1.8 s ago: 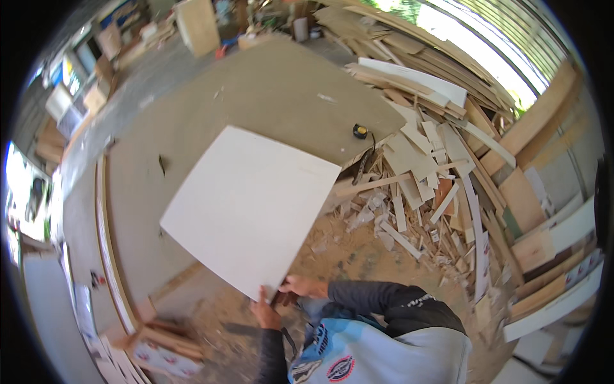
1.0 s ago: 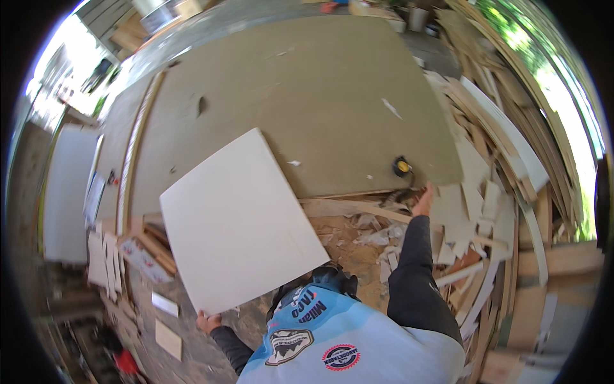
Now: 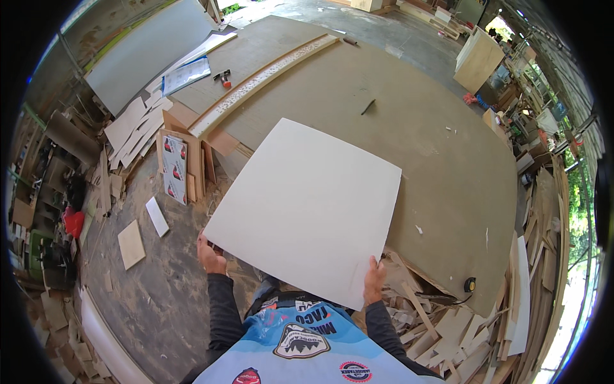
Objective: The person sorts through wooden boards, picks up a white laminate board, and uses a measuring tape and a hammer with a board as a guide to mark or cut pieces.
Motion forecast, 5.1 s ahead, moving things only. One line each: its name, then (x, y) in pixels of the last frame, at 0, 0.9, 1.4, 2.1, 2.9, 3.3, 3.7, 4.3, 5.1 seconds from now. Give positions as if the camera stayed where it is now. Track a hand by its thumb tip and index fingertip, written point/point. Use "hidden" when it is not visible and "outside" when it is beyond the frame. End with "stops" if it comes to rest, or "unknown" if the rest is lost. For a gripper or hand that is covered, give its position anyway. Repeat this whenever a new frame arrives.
large white laminate board: (307, 207) (264, 168) (276, 153) (291, 143) (283, 139) (288, 137) (290, 136) (294, 129) (301, 123)
left hand: (200, 236)/(204, 229) (173, 183)/(180, 182) (190, 173)/(194, 171) (212, 160)/(208, 150) (223, 185)/(253, 157) (225, 177)/(256, 154) (228, 173)/(258, 150) (230, 172)/(260, 147) (239, 160)/(270, 137)
right hand: (372, 257)/(369, 259) (305, 222)/(309, 223) (300, 208)/(316, 203) (312, 203)/(327, 191) (281, 228)/(300, 208) (286, 225)/(303, 204) unknown

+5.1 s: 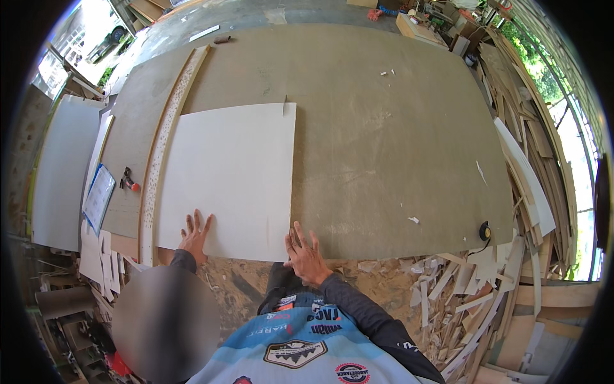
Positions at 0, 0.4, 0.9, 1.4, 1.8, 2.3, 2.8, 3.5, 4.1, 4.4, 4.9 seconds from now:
large white laminate board: (227, 180) (228, 169) (228, 156) (229, 155) (233, 140) (235, 122) (238, 112) (241, 102) (244, 91) (244, 85) (247, 73)
left hand: (201, 257)/(210, 215) (203, 244)/(212, 200) (207, 227)/(216, 183) (219, 228)/(228, 183) (220, 214)/(230, 169) (220, 194)/(232, 151) (221, 182)/(234, 141) unknown
right hand: (286, 263)/(288, 235) (287, 248)/(290, 220) (287, 229)/(290, 201) (289, 229)/(289, 210) (291, 214)/(291, 195) (291, 191)/(291, 174) (293, 180)/(291, 164) (294, 170)/(292, 153) (294, 157)/(292, 142) (295, 148)/(293, 134) (295, 136)/(295, 122)

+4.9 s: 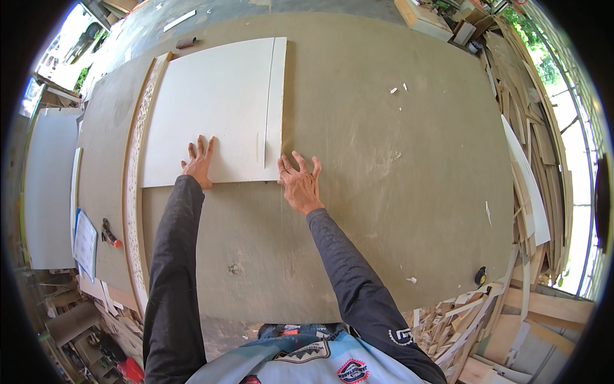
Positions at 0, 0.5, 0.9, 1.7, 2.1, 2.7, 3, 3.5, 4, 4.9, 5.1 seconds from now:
large white laminate board: (211, 109) (212, 97) (217, 79) (214, 72) stops
narrow white laminate strip: hidden (280, 94) (299, 79) (386, 200) (407, 245) (383, 233) (384, 231) (394, 249) (409, 252) (414, 254) (418, 265)
right hand: (282, 179)/(281, 160) (288, 161)/(289, 143) (318, 139)/(326, 124) (377, 271)/(387, 263) (409, 307)/(414, 303) (471, 277)/(466, 274) (472, 266)/(467, 264) (470, 264)/(467, 262) (474, 275)/(475, 272) (448, 285)/(453, 277) (426, 290)/(431, 283)

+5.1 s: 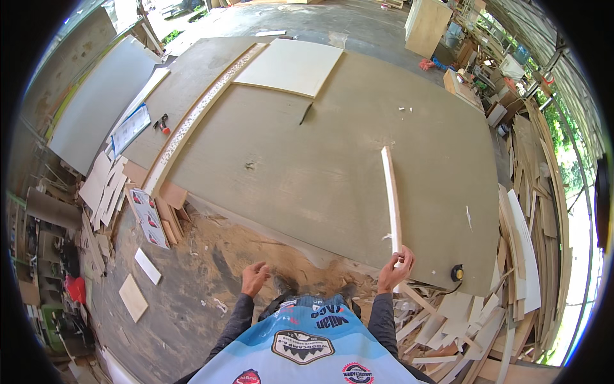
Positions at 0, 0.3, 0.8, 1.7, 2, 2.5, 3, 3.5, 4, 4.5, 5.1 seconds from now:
large white laminate board: (290, 66) (290, 66) (290, 66) (285, 74) (285, 70) (278, 48) (252, 90) (285, 186) (294, 232) (291, 223) (298, 189)
left hand: (266, 265)/(266, 263) (218, 241)/(219, 239) (228, 172)/(224, 167) (226, 174)/(215, 166) (228, 176)/(218, 167) (231, 168)/(221, 161) (219, 168)/(221, 166) (252, 236)/(262, 235) (272, 290)/(270, 284) (271, 278)/(273, 276) (275, 240)/(278, 236)
right hand: (398, 255)/(404, 247) (388, 247)/(394, 240) (402, 146)/(401, 147) (321, 88)/(331, 90) (330, 77)/(331, 81) (306, 41)/(307, 43) (294, 83)/(299, 70) (357, 221)/(357, 184) (353, 194)/(352, 185) (350, 202)/(350, 192) (446, 268)/(459, 267)

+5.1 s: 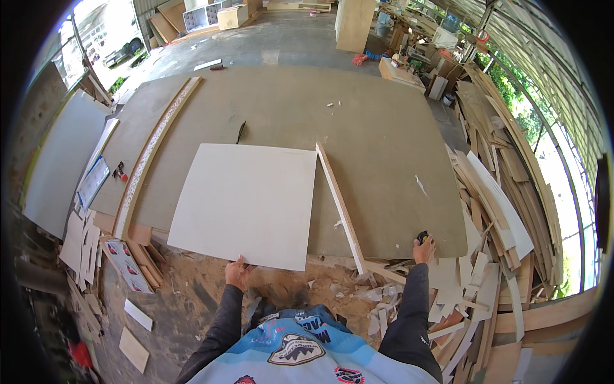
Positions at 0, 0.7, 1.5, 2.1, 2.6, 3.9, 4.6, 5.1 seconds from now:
black and yellow tape measure: (422, 238) (335, 265) (250, 281) (238, 269) (220, 266) (220, 263) (247, 279) (246, 282)
left hand: (240, 256)/(242, 252) (272, 264)/(276, 258) (262, 290)/(261, 282) (250, 273)/(250, 272) (229, 270)/(228, 271) (223, 254)/(227, 257) (205, 255)/(208, 256) (217, 264)/(223, 269)
right hand: (416, 241)/(430, 236) (336, 273)/(352, 265) (272, 290)/(274, 286) (310, 277)/(310, 277) (276, 275)/(277, 273) (227, 268)/(233, 257) (260, 281)/(266, 282) (258, 283)/(262, 285)

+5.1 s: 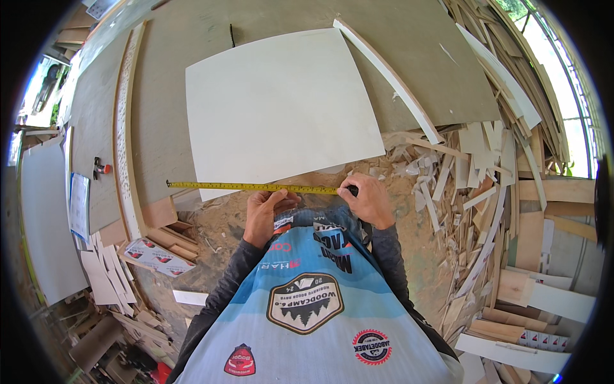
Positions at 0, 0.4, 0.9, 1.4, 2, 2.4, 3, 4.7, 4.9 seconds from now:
black and yellow tape measure: (350, 191) (345, 190) (324, 191) (320, 191) (320, 188) stops
right hand: (342, 190)/(346, 190) (337, 188)/(341, 188) (316, 191)/(320, 189) (312, 190)/(316, 189) stops

